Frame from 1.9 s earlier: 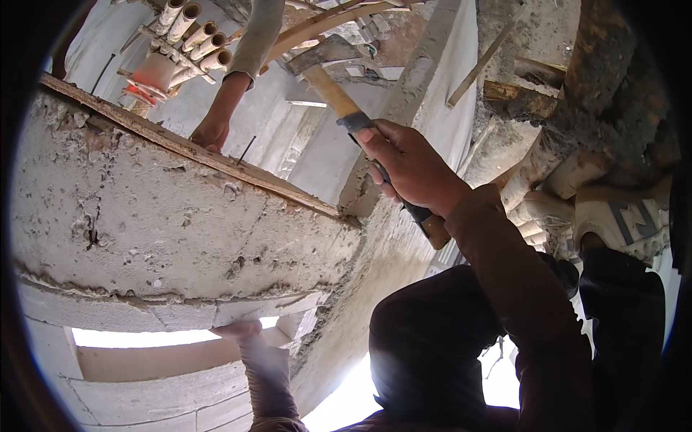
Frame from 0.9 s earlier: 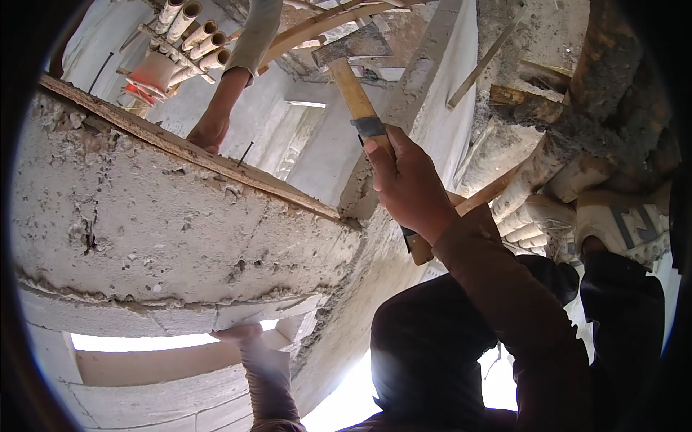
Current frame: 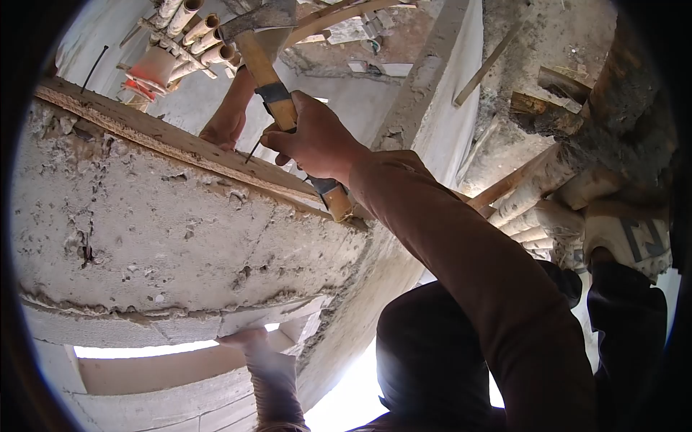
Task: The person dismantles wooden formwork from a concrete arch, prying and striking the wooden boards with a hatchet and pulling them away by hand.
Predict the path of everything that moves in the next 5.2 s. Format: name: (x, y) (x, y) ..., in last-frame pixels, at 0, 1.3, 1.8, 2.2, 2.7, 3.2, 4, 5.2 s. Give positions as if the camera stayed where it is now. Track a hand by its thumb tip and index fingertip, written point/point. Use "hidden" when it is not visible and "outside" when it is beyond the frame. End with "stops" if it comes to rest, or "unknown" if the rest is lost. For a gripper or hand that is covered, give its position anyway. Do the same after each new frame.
hatchet with taped wooden handle: (277, 99) (264, 89) (260, 96) (261, 100) (257, 100) (262, 104) (260, 104) (359, 106)
long wooden formwork board: (189, 152) (189, 152) (189, 152) (185, 143) (181, 125) (186, 126) (187, 127) (185, 145)
right hand: (266, 140)/(282, 121) (260, 131)/(268, 117) (257, 134)/(263, 126) (257, 134)/(262, 126) (256, 136)/(263, 126) (257, 134)/(262, 131) (255, 129)/(263, 130) (361, 108)/(369, 136)

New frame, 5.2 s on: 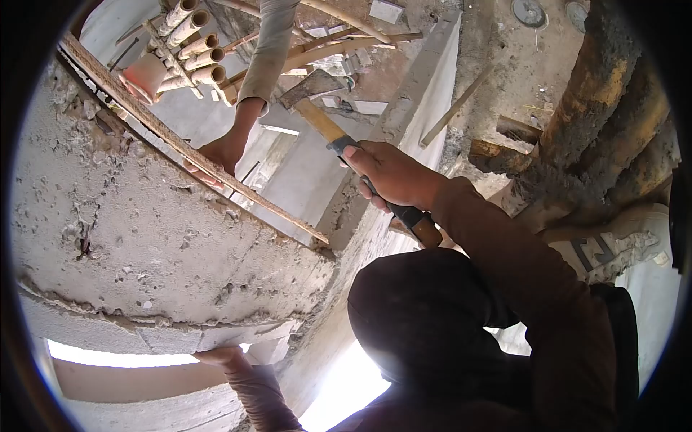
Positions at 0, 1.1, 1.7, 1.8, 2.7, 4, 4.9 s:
hatchet with taped wooden handle: (344, 146) (348, 177) (306, 142) (274, 140) (263, 144) (250, 133) (331, 155)
right hand: (346, 148)/(349, 172) (353, 186)/(358, 202) (291, 172)/(300, 169) (266, 166)/(274, 165) (256, 171)/(255, 163) (238, 147)/(243, 161) (343, 154)/(343, 182)

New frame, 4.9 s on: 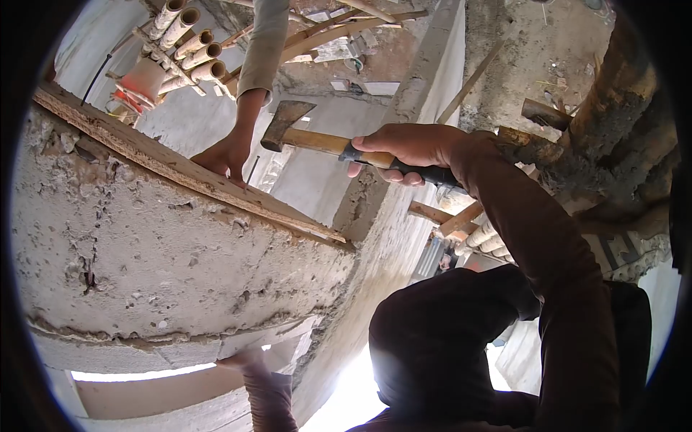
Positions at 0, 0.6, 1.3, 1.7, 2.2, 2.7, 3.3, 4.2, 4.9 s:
hatchet with taped wooden handle: (344, 148) (335, 145) (344, 124) (337, 143) (349, 137) (359, 134) (352, 135) (352, 164) (343, 181)
right hand: (357, 147)/(358, 176) (351, 126)/(345, 154) (350, 123)/(343, 152) (350, 121)/(346, 153) (358, 133)/(364, 166) (371, 130)/(368, 163) (356, 140)/(359, 172) (361, 175)/(368, 202) (350, 198)/(354, 208)

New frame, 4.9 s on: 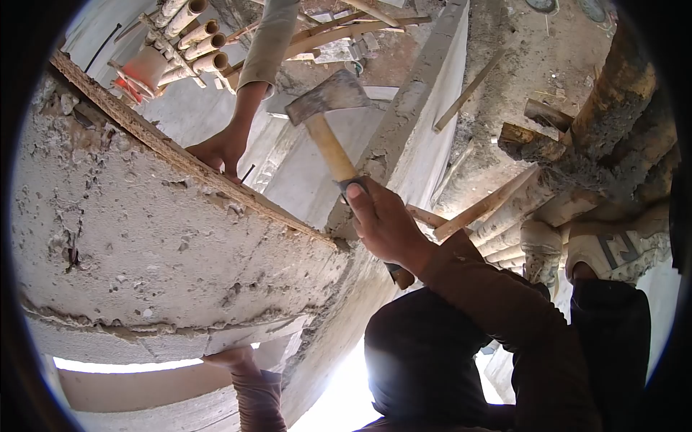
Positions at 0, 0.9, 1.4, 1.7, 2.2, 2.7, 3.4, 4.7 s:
hatchet with taped wooden handle: (344, 173) (316, 195) (374, 51) outside hidden hidden hidden hidden
long wooden formwork board: (186, 162) (186, 162) (186, 162) (186, 162) (186, 162) (186, 162) (186, 162) (151, 176)
left hand: (192, 343)/(192, 318) (196, 341)/(196, 317) (184, 346)/(185, 317) (178, 359)/(181, 324) (185, 368)/(187, 337) (190, 363)/(191, 330) (192, 358)/(194, 325) (182, 355)/(188, 326)
right hand: (351, 190)/(353, 202) (333, 207)/(343, 219) (328, 64)/(349, 73) outside unknown

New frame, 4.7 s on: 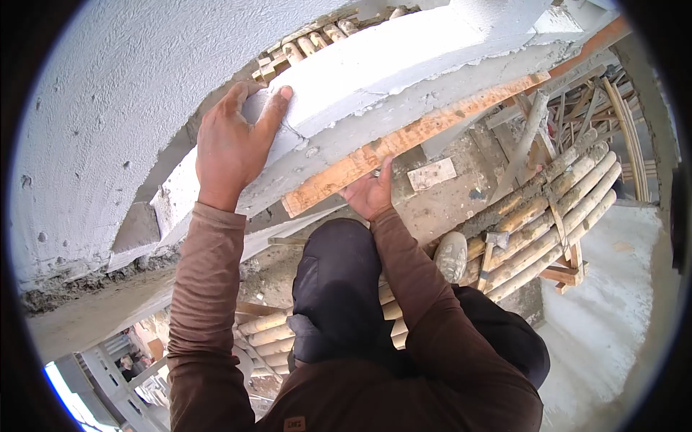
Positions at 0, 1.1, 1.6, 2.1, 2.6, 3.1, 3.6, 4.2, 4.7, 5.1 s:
long wooden formwork board: (411, 135) (424, 122) (418, 129) (402, 137) (404, 137) (399, 139) (387, 144) (377, 147) (393, 136) (392, 137)
left hand: (294, 95)/(258, 93) (289, 94)/(251, 93) (286, 94)/(239, 91) (289, 101)/(245, 93) (288, 99)/(239, 89) (285, 102)/(247, 93) (290, 92)/(263, 108) (291, 92)/(264, 104) (295, 90)/(269, 106) (293, 90)/(265, 102)
right hand: (395, 157)/(349, 150) (357, 153)/(346, 147) (356, 154)/(346, 151) (350, 157)/(343, 151) (350, 160)/(343, 155) (349, 161)/(346, 152) (347, 164)/(343, 159) (341, 166)/(335, 164) (345, 162)/(340, 159) (344, 163)/(340, 158)

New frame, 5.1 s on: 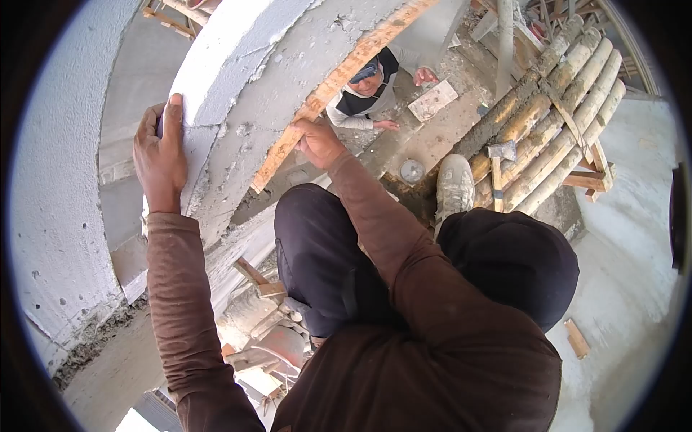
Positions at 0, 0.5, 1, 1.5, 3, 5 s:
long wooden formwork board: (339, 78) (348, 67) (365, 52) (382, 40) (298, 118) (332, 92)
left hand: (178, 96)/(175, 113) (164, 104)/(157, 112) (167, 96)/(167, 111) (163, 102)/(171, 112) (243, 186)/(247, 162) (291, 159)/(289, 155)
right hand: (292, 123)/(288, 120) (294, 122)/(294, 121) (294, 123)/(292, 120) (292, 124)/(288, 120) (288, 123)/(274, 127) (290, 147)/(286, 140)

